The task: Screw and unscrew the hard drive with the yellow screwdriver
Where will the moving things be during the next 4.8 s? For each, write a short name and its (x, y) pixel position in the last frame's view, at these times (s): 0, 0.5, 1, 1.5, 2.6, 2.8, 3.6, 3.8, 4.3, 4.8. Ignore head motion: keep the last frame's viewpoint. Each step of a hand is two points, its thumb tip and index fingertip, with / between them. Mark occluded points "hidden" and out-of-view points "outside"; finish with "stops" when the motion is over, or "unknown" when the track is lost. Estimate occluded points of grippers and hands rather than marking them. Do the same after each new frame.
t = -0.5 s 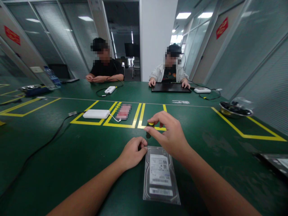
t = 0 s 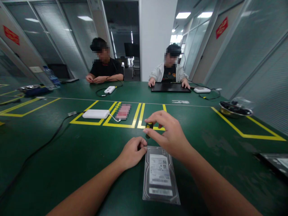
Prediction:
right hand: (147, 128)/(145, 122) (148, 128)/(145, 123) (149, 129)/(144, 123) (150, 126)/(145, 123) (149, 127)/(147, 123) (148, 127)/(148, 123) (147, 129)/(146, 124) (153, 127)/(146, 123) (151, 128)/(147, 123) (149, 128)/(149, 126)

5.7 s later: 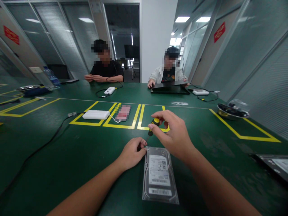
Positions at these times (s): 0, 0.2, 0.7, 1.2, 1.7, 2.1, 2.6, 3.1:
yellow and black screwdriver: (153, 128) (162, 124) (191, 137) (192, 150) (193, 149) (193, 148) (195, 148) (195, 147)
silver hard drive with white label: (159, 173) (159, 173) (160, 173) (160, 173) (162, 169) stops
left hand: (144, 148)/(145, 147) (145, 148)/(146, 147) (157, 172)/(160, 164) (166, 213)/(178, 175) (170, 205)/(180, 171) (173, 203)/(183, 170) stops
right hand: (152, 125)/(152, 119) (161, 121)/(162, 116) (189, 139)/(192, 139) (195, 155)/(193, 152) (196, 157)/(194, 152) (194, 155)/(194, 152) (196, 151)/(195, 150) (197, 148)/(198, 152)

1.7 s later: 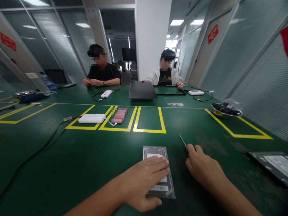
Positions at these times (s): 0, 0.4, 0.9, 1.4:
left hand: (161, 207)/(172, 172) (165, 205)/(175, 171) stops
right hand: (190, 157)/(188, 152) (188, 155)/(188, 153) (189, 151)/(189, 151) (190, 149)/(191, 152)

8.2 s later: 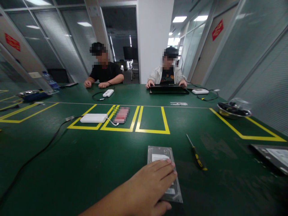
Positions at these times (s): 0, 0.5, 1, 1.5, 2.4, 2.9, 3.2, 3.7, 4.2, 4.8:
left hand: (174, 210)/(181, 175) (173, 210)/(181, 176) (175, 213)/(182, 176) (158, 165)/(164, 160) (149, 150)/(150, 154) (146, 149)/(148, 151) (150, 148)/(149, 151) (152, 151)/(151, 152) (148, 163)/(149, 165) (149, 165)/(150, 165)

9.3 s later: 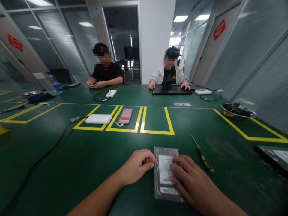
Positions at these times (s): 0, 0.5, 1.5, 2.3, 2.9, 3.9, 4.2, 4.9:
yellow and black screwdriver: (202, 156) (202, 156) (201, 153) (209, 140) (177, 146) (164, 153) stops
right hand: (176, 178)/(169, 168) (176, 176)/(169, 167) (201, 160)/(201, 153) (211, 139)/(211, 134) (178, 149)/(189, 135) (167, 152)/(170, 140) (169, 150)/(173, 139) (168, 152)/(172, 141)

